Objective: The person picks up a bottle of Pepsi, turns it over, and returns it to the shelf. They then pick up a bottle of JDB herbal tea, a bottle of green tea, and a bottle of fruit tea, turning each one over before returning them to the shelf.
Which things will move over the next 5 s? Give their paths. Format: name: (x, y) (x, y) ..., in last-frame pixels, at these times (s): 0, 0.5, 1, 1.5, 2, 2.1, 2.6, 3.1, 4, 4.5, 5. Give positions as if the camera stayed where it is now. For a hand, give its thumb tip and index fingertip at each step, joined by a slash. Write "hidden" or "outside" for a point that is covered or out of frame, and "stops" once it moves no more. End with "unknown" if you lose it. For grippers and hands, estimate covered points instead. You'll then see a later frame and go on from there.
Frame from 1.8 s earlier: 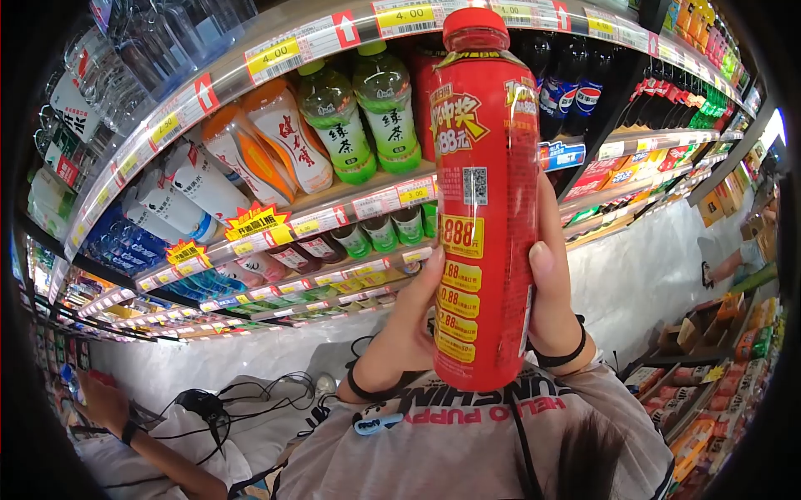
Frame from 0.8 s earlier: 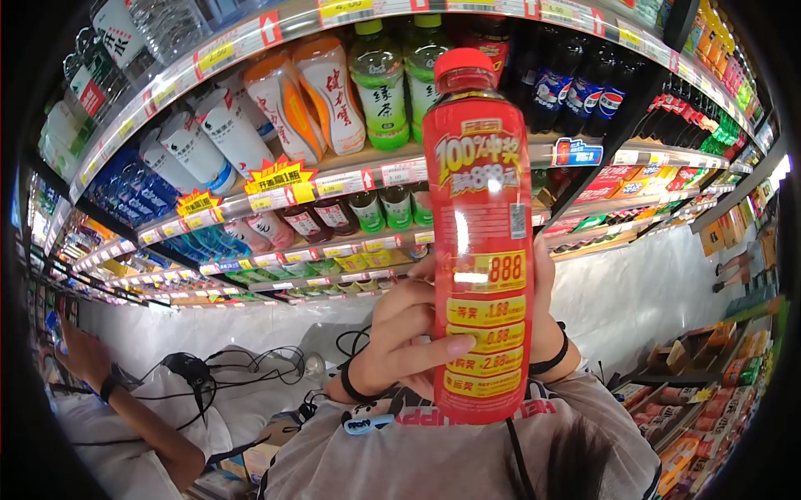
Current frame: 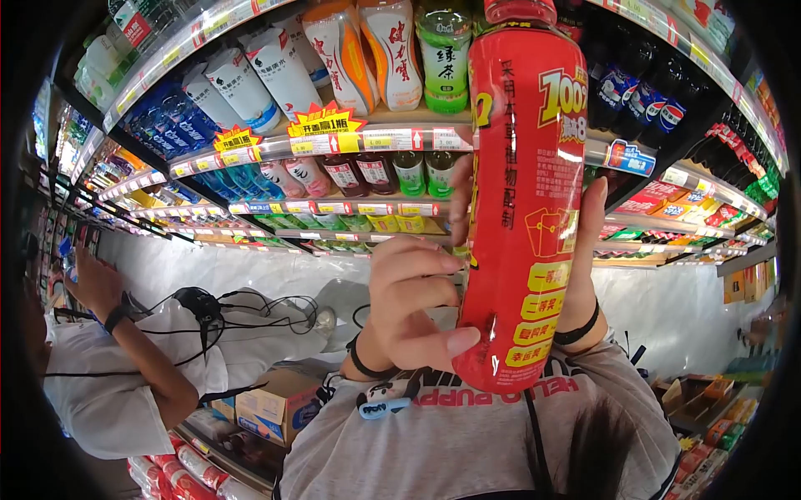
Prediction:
red JDB herbal tea bottle: (522, 194) (564, 148) (546, 124) (593, 118) (601, 155) (604, 164) (575, 196) (575, 169) (580, 157) (590, 153) (587, 151)
left hand: (486, 347)/(471, 337) (512, 245)/(472, 182) (540, 269)/(531, 203) (556, 267)/(532, 166) (503, 289)/(519, 230) (521, 281)/(537, 203) (504, 259)/(511, 200) (449, 209)/(431, 157) (552, 312)/(481, 61) (576, 286)/(506, 62) (571, 276)/(534, 77)
right hand: (604, 172)/(477, 150) (643, 145)/(541, 96) (632, 110)/(541, 73) (661, 127)/(597, 74) (652, 193)/(599, 117) (626, 211)/(597, 130) (553, 261)/(603, 137) (657, 159)/(640, 115) (628, 115)/(558, 83) (633, 112)/(570, 80) (636, 110)/(579, 78)

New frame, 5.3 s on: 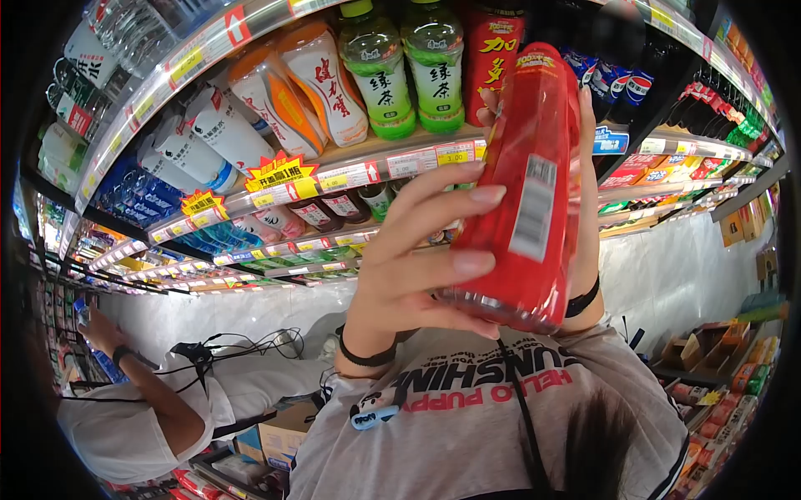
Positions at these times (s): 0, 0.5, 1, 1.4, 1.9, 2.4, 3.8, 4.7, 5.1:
red JDB herbal tea bottle: (526, 187) (542, 182) (539, 165) (531, 168) (523, 181) (528, 139) (548, 55) (540, 58) (541, 57)
left hand: (499, 335)/(489, 256) (482, 329)/(501, 269) (503, 345)/(530, 289) (511, 330)/(535, 250) (413, 241)/(476, 183) (485, 256)/(461, 173) (478, 184)/(476, 153) (484, 190)/(486, 158) (480, 199)/(483, 167)
right hand: (594, 94)/(510, 87) (639, 106)/(519, 71) (610, 105)/(525, 77) (588, 98)/(521, 82) (620, 105)/(502, 63) (543, 132)/(552, 85) (542, 60)/(579, 22) (537, 47)/(573, 10) (541, 44)/(574, 14)

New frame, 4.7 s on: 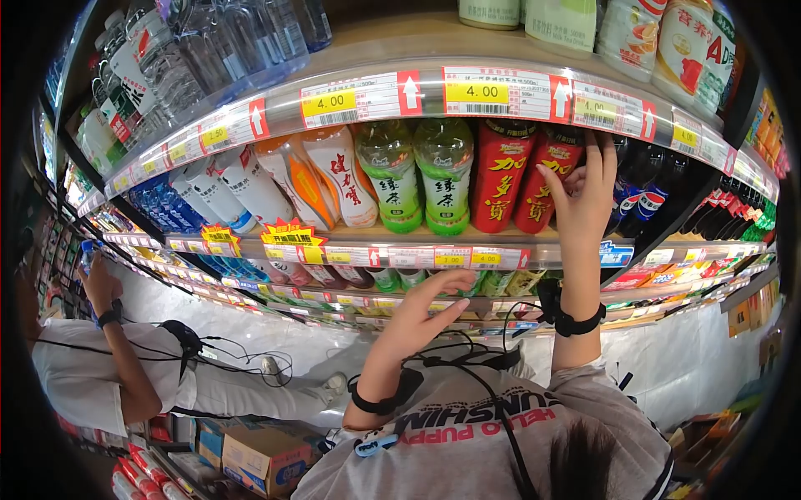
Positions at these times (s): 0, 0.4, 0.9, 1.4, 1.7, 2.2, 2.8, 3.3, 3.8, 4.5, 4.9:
green tea bottle: (446, 175) (446, 175) (438, 168) (445, 184) (449, 207) (536, 261) (489, 295) (477, 324) (453, 321) (469, 333) (473, 337)
left hand: (463, 305)/(471, 275) (456, 313)/(466, 284) (435, 253)/(419, 208) (458, 245)/(419, 185) (453, 260)/(420, 204) (460, 333)/(400, 218) (368, 450)/(333, 331) (352, 445)/(375, 365) (363, 445)/(385, 333) (401, 444)/(398, 385) (407, 451)/(395, 411)
right hand: (546, 167)/(590, 129) (550, 166)/(590, 136) (417, 180)/(427, 132) (422, 228)/(470, 167) (418, 244)/(473, 184) (467, 365)/(562, 228) (603, 355)/(503, 193) (567, 351)/(457, 283) (553, 316)/(411, 253) (548, 333)/(426, 265) (541, 325)/(441, 285)

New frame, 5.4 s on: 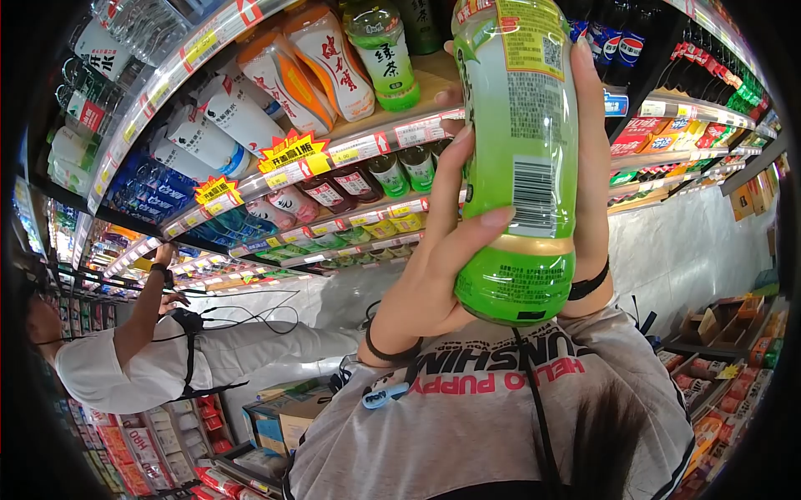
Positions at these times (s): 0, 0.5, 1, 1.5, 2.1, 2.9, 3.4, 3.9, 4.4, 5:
green tea bottle: (518, 152) (519, 151) (527, 148) (532, 147) (525, 150) (524, 161) (517, 165) (450, 200) (450, 219) (439, 149)
left hand: (510, 272)/(486, 185) (511, 273)/(492, 191) (517, 271)/(498, 190) (524, 270)/(506, 193) (527, 266)/(503, 191) (490, 284)/(447, 196) (471, 294)/(460, 193) (496, 245)/(477, 176) (447, 212)/(464, 162) (406, 187)/(450, 159)
right hand: (588, 47)/(477, 35) (585, 47)/(475, 37) (599, 51)/(494, 47) (600, 55)/(493, 41) (588, 51)/(497, 39) (587, 125)/(537, 31) (495, 275)/(572, 75) (444, 276)/(504, 74) (452, 312)/(476, 112) (449, 160)/(454, 47)

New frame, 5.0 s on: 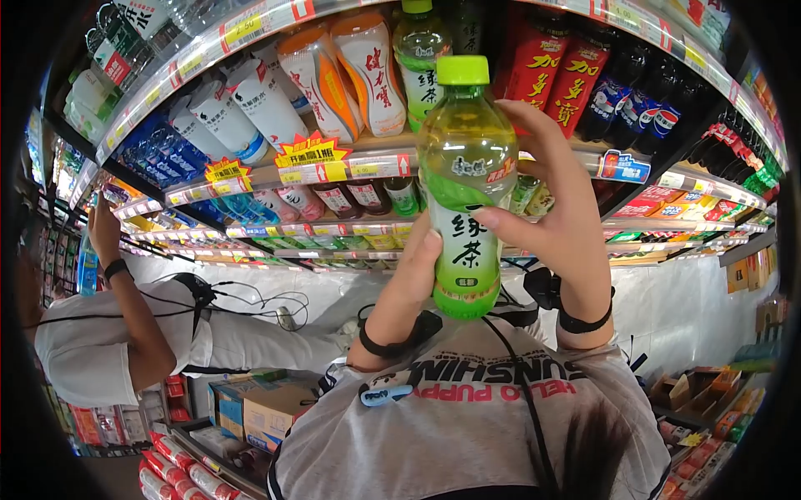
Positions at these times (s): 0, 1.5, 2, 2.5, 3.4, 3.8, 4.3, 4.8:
green tea bottle: (467, 200) (479, 61) (471, 59) (469, 63) (477, 72) stops
green tea bottle: (421, 62) (421, 62) (421, 62) (421, 62) (416, 71) (425, 77) (492, 98) (525, 204)
left hand: (426, 231)/(471, 204) (437, 173)/(436, 151) (439, 170)/(438, 148) (441, 172)/(440, 151) (450, 188)/(450, 166) (440, 195)/(439, 170) (412, 205)/(381, 160) (455, 326)/(466, 225)
right hand: (477, 220)/(508, 104) (465, 83)/(503, 30) (460, 57)/(502, 10) (464, 56)/(495, 9) (402, 71)/(438, 17) (404, 99)/(449, 33) (461, 155)/(549, 27) (509, 343)/(564, 110)

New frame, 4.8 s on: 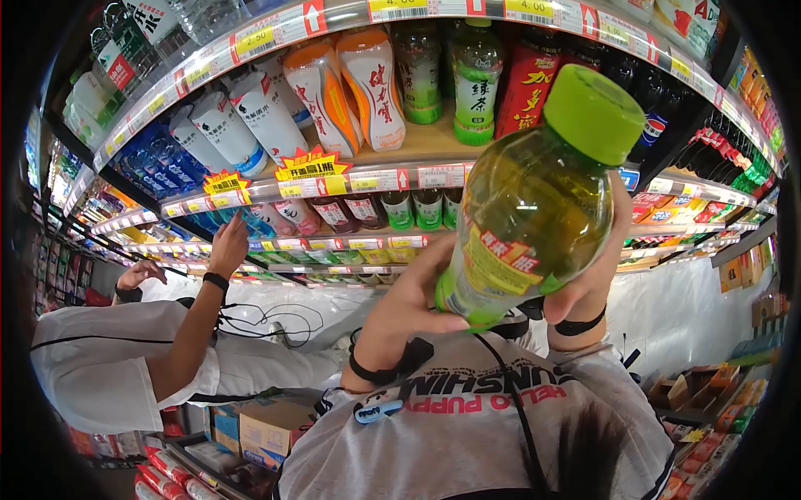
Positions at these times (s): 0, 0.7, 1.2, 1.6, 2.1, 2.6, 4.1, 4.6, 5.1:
green tea bottle: (526, 212) (512, 226) (519, 237) (521, 245) (530, 247) (540, 251) (516, 252) (533, 268) (521, 241)
left hand: (464, 329)/(469, 234) (466, 322)/(472, 250) (471, 333)/(474, 256) (465, 346)/(476, 258) (469, 355)/(481, 266) (485, 354)/(488, 265) (488, 398)/(486, 283) (504, 386)/(483, 259) (489, 394)/(460, 228)
right hand: (521, 336)/(564, 125) (514, 299)/(561, 143) (524, 313)/(570, 161) (519, 350)/(579, 173) (544, 339)/(579, 176) (571, 333)/(587, 176) (577, 182)/(564, 127) (576, 190)/(503, 178) (589, 153)/(540, 126)

